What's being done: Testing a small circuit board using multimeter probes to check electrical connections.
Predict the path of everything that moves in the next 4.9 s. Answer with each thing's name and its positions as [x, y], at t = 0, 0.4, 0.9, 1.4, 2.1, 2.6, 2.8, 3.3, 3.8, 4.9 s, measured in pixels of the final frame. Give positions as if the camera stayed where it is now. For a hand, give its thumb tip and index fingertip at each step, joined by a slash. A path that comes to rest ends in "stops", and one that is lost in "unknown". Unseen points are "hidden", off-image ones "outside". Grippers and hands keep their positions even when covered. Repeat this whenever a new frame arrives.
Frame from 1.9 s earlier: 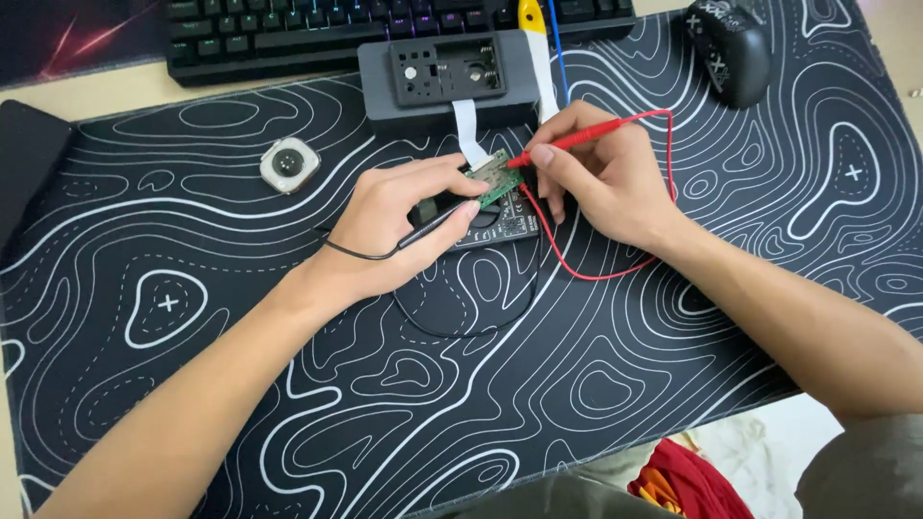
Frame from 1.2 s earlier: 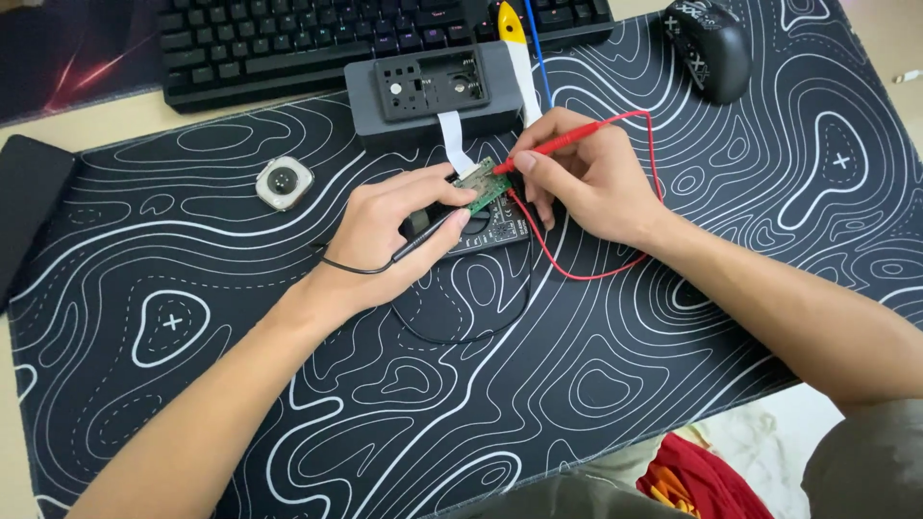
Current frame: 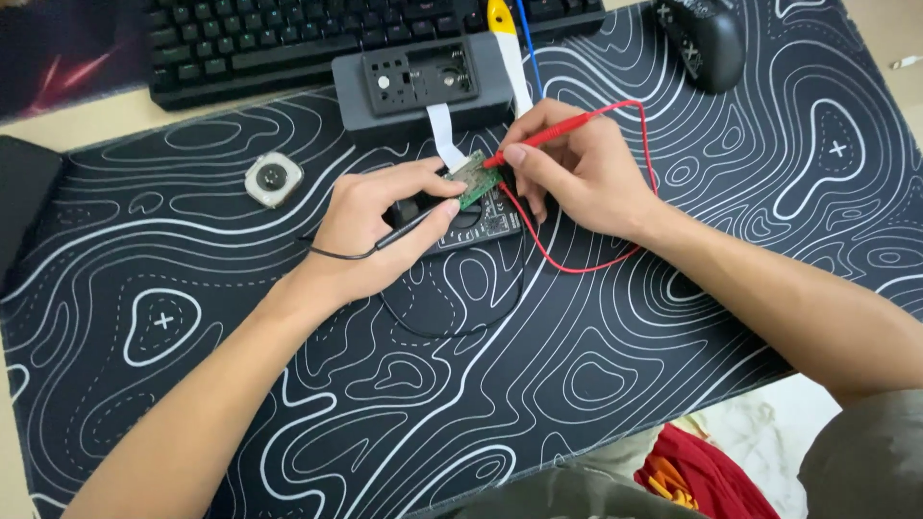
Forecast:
red multimeter probe: [537, 138] [520, 152] [530, 139] [526, 144] [521, 152] [527, 142] stops
right hand: [516, 151]/[504, 149] [491, 166]/[487, 161] [500, 152]/[502, 154] [497, 158]/[495, 157] [498, 164]/[483, 152] [504, 156]/[491, 148] stops

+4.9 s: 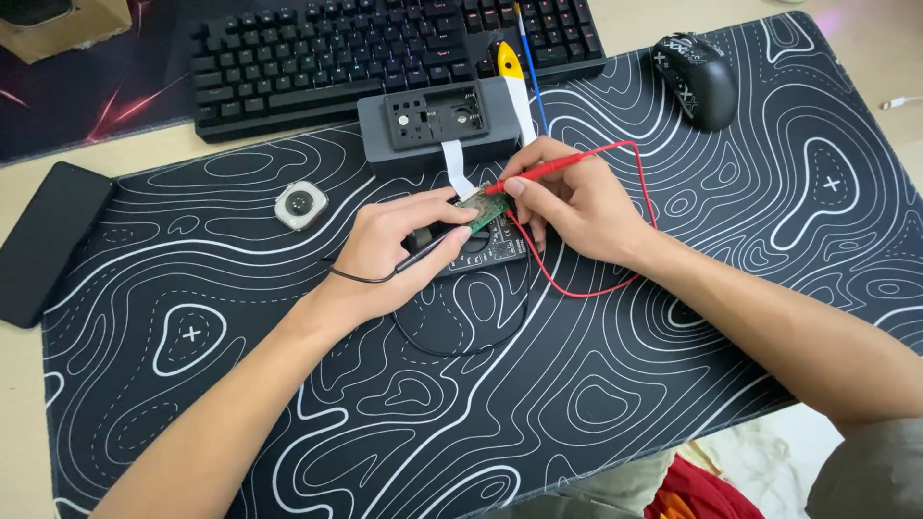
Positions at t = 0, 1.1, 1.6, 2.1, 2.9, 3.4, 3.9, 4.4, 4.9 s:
red multimeter probe: [535, 172] [531, 174] [531, 175] [530, 175] [530, 175] [535, 171] [694, 90] [714, 41] [715, 47]
black computer mouse: [697, 81] [697, 81] [697, 81] [697, 81] [697, 81] [697, 81] [697, 81] [693, 53] [694, 58]
right hand: [516, 183]/[502, 178] [513, 187]/[499, 180] [513, 187]/[499, 180] [511, 187]/[497, 180] [511, 187]/[497, 179] [520, 184]/[505, 179] [660, 122]/[716, 150] [678, 68]/[726, 74] [684, 74]/[717, 79]

